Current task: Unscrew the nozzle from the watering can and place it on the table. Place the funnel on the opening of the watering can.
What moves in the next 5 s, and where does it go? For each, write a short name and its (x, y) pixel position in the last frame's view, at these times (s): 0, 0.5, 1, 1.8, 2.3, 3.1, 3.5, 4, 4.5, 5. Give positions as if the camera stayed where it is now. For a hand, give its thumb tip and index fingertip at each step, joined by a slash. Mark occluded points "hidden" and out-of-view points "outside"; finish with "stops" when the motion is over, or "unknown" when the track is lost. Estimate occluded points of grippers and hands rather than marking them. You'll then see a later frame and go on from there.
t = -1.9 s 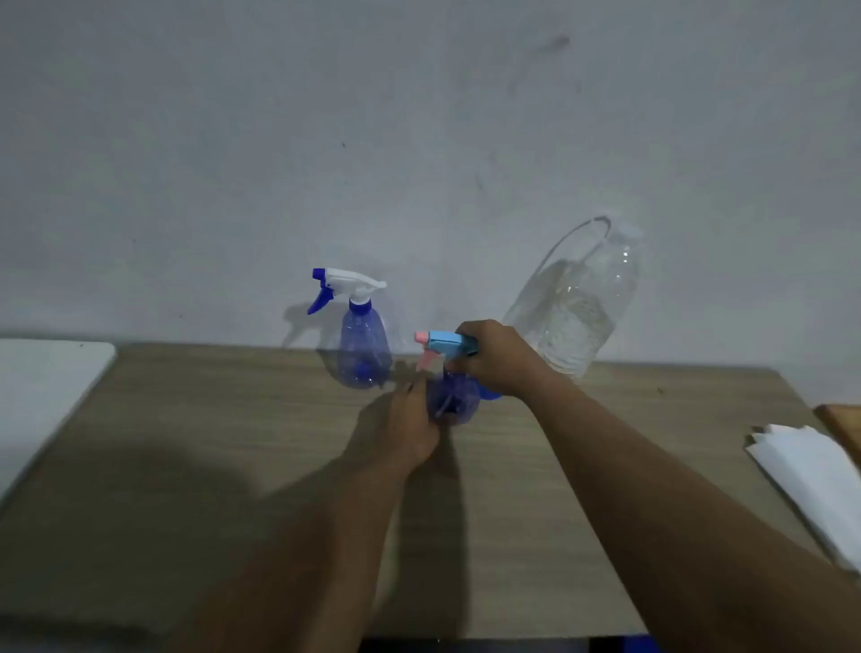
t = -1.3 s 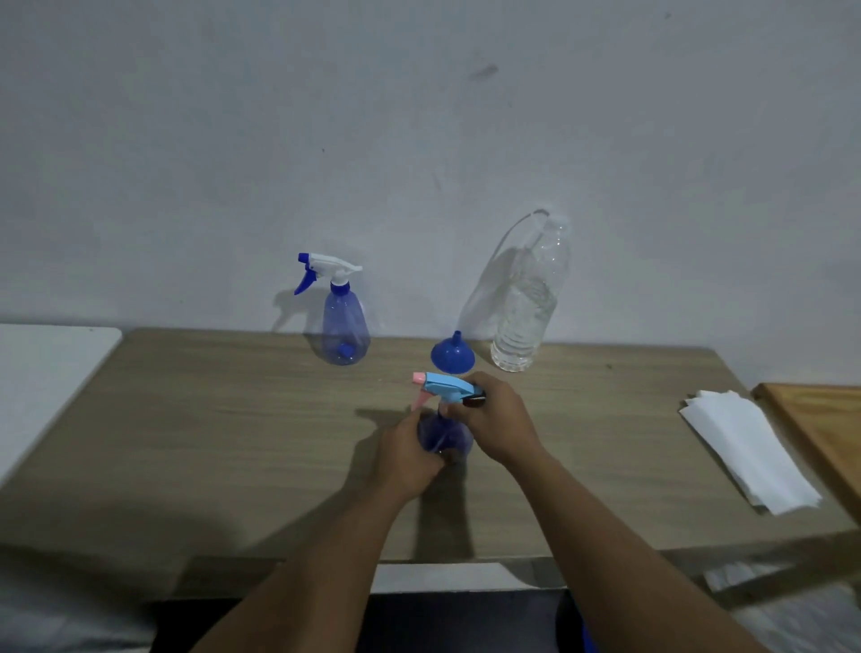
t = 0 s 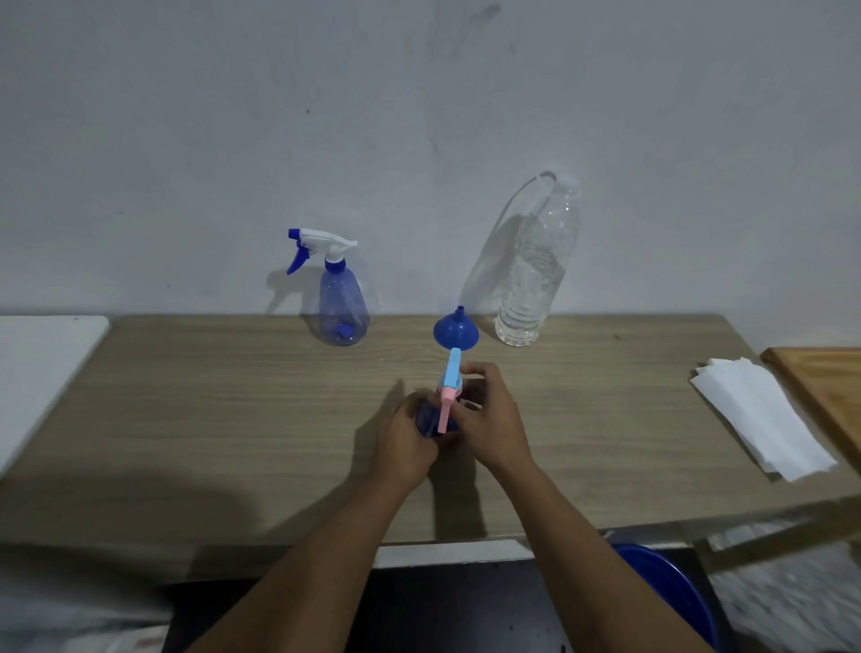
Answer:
light blue and pink spray nozzle: (451, 377) (454, 375) (459, 375) (463, 336) (519, 300) (491, 403) stops
blue plastic funnel: (456, 330) (456, 330) (456, 330) (456, 330) (456, 330) (456, 330) (458, 327) (455, 327) (474, 325) (429, 336)
left hand: (438, 433)/(434, 405) (435, 436)/(428, 398) (432, 435)/(430, 400) (452, 438)/(432, 407) (455, 441)/(439, 405) (450, 429)/(430, 393) (445, 432)/(430, 391) (445, 431)/(424, 389) (441, 434)/(429, 402) (436, 438)/(420, 400)
right hand: (441, 395)/(454, 374) (442, 392)/(446, 370) (446, 393)/(449, 376) (454, 353)/(470, 317) (518, 318)/(529, 284) (506, 413)/(516, 382) (458, 346)/(468, 326) (444, 342)/(464, 312) (460, 328)/(478, 299) (421, 357)/(454, 311)

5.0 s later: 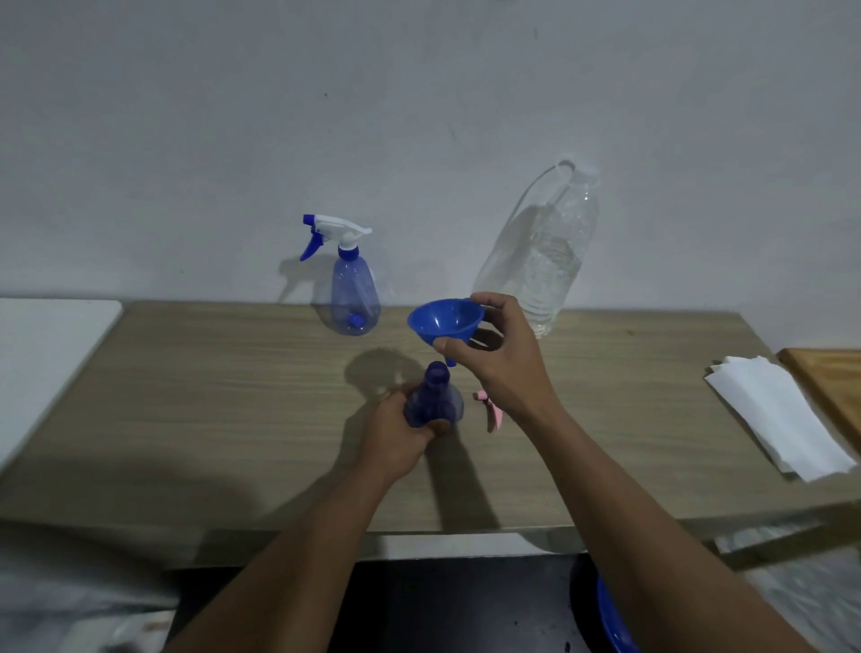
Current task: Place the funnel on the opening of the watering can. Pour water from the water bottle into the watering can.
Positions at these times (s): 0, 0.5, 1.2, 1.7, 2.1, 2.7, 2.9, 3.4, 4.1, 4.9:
blue plastic funnel: (445, 323) (439, 352) stops
clear plastic water bottle: (557, 254) (557, 254) (557, 254) (557, 254) (568, 245) (578, 261) (606, 286) (647, 328) (617, 332) (611, 328)
white bottle cap: (588, 176) (588, 176) (588, 176) (588, 176) (590, 170) (596, 186) (628, 207) (677, 252) (693, 246) (686, 239)
left hand: (448, 428)/(432, 390) (450, 423)/(433, 383) (443, 420)/(434, 386) (505, 423)/(497, 411) (576, 318)/(529, 280) (587, 311)/(542, 276) (617, 342)/(568, 302) (672, 380)/(602, 317) (645, 382)/(594, 322) (639, 378)/(590, 319)
right hand: (437, 344)/(470, 299) (423, 386)/(461, 320) (419, 382)/(467, 318) (524, 312)/(543, 282) (571, 230)/(608, 168) (585, 238)/(613, 173) (615, 264)/(645, 193) (663, 301)/(698, 236) (675, 248)/(679, 244) (672, 242)/(668, 226)

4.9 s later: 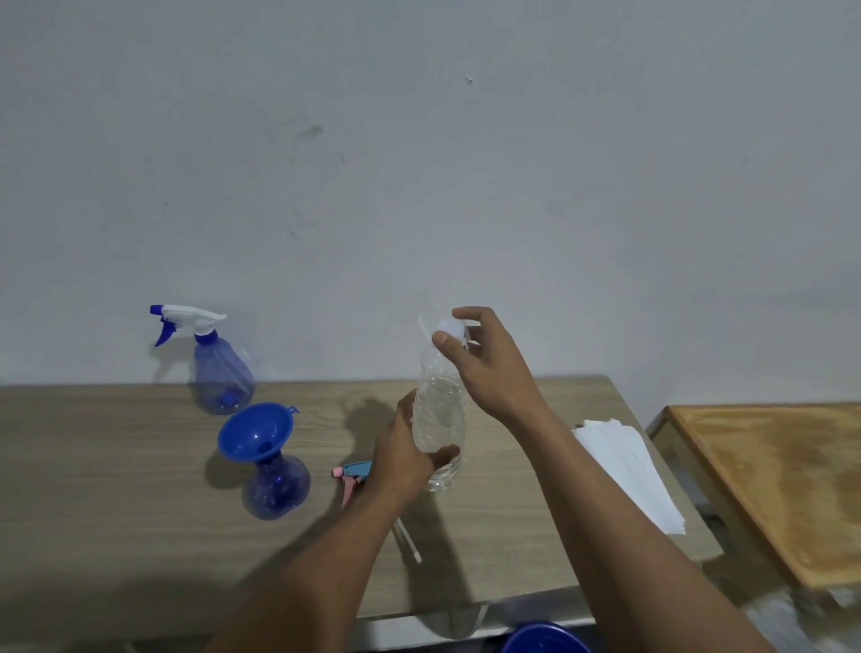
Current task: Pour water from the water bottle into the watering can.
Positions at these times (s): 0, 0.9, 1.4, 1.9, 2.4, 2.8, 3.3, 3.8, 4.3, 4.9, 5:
blue plastic funnel: (257, 434) (257, 434) (257, 434) (257, 434) (258, 431) (262, 431) (260, 432) (263, 433) (273, 428) stops
clear plastic water bottle: (440, 403) (441, 399) (442, 400) (442, 402) (430, 405) (422, 399) (423, 395) (418, 366) (377, 407) (360, 460) (362, 461)
white bottle cap: (451, 329) (489, 443) (462, 512) stops
left hand: (461, 452)/(423, 394) (456, 456)/(422, 394) (460, 455)/(424, 389) (434, 456)/(407, 401) (298, 428)/(187, 411) (297, 443)/(250, 404) (293, 447)/(254, 415) (290, 451)/(250, 410) (291, 450)/(247, 405) (283, 452)/(243, 409) (284, 454)/(244, 408)
right hand: (441, 331)/(447, 316) (488, 445)/(491, 429) (459, 518)/(464, 494) (461, 411)/(491, 374) (406, 368)/(447, 325) (386, 383)/(446, 324) (392, 387)/(446, 344) (394, 346)/(434, 281) (337, 380)/(329, 295) (314, 440)/(283, 362) (317, 440)/(280, 363)

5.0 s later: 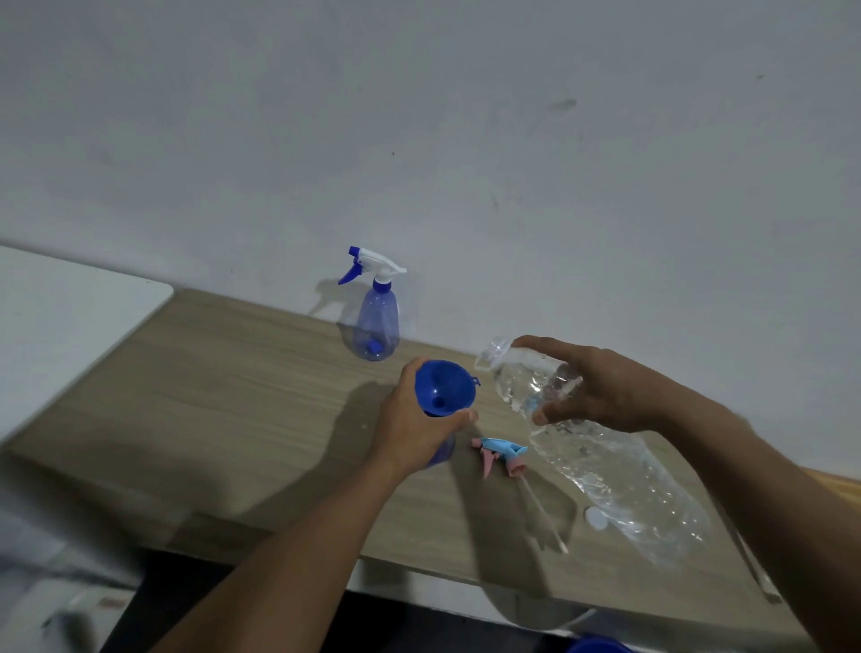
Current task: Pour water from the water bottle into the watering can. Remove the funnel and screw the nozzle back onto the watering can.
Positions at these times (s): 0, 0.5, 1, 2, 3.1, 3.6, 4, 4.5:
translucent blue spray bottle body: (441, 450) (441, 450) (441, 450) (441, 450) (441, 450) (441, 450) (441, 450) (432, 434)
clear plastic water bottle: (596, 451) (607, 450) (603, 445) (616, 453) (591, 377) (576, 352) (574, 355) (566, 342)
left hand: (474, 418)/(442, 365) (477, 416)/(443, 364) (473, 420)/(442, 367) (476, 417)/(445, 366) (471, 415)/(441, 368) (473, 417)/(444, 366) (476, 418)/(445, 365) (470, 445)/(415, 371)
right hand: (530, 416)/(513, 333) (534, 421)/(501, 343) (529, 414)/(493, 340) (537, 425)/(496, 353) (553, 352)/(597, 281) (548, 342)/(599, 303) (542, 353)/(607, 310) (531, 395)/(579, 354)

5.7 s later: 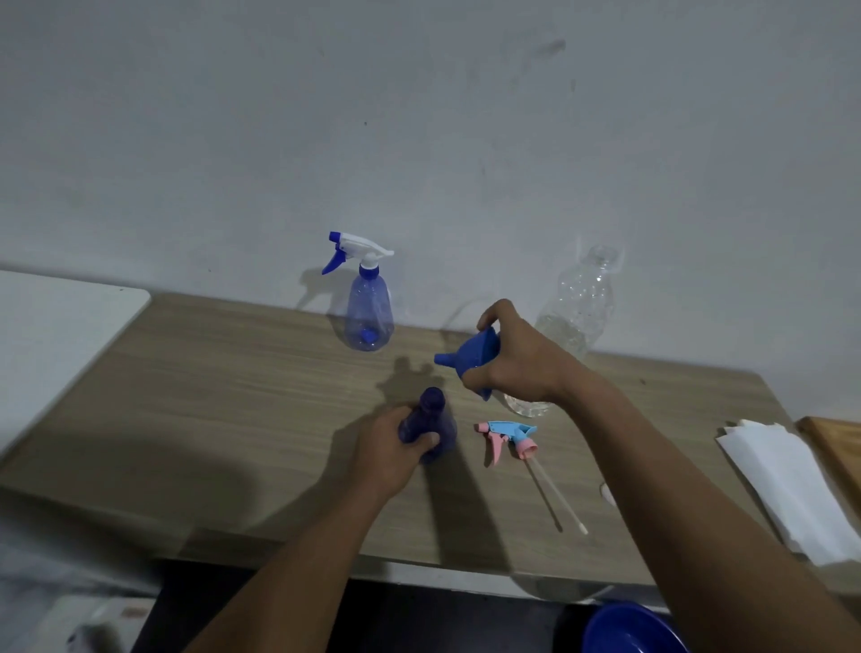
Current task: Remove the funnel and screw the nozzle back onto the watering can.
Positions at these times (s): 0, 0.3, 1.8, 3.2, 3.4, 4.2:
light blue and pink spray nozzle: (509, 432) (509, 432) (479, 315) (421, 372) (415, 375) (426, 373)
blue plastic funnel: (472, 358) (463, 363) (450, 397) stops
right hand: (464, 383)/(477, 330) (450, 384)/(471, 348) (470, 334)/(483, 300) (422, 389)/(419, 357) (418, 392)/(420, 367) (419, 401)/(426, 398)

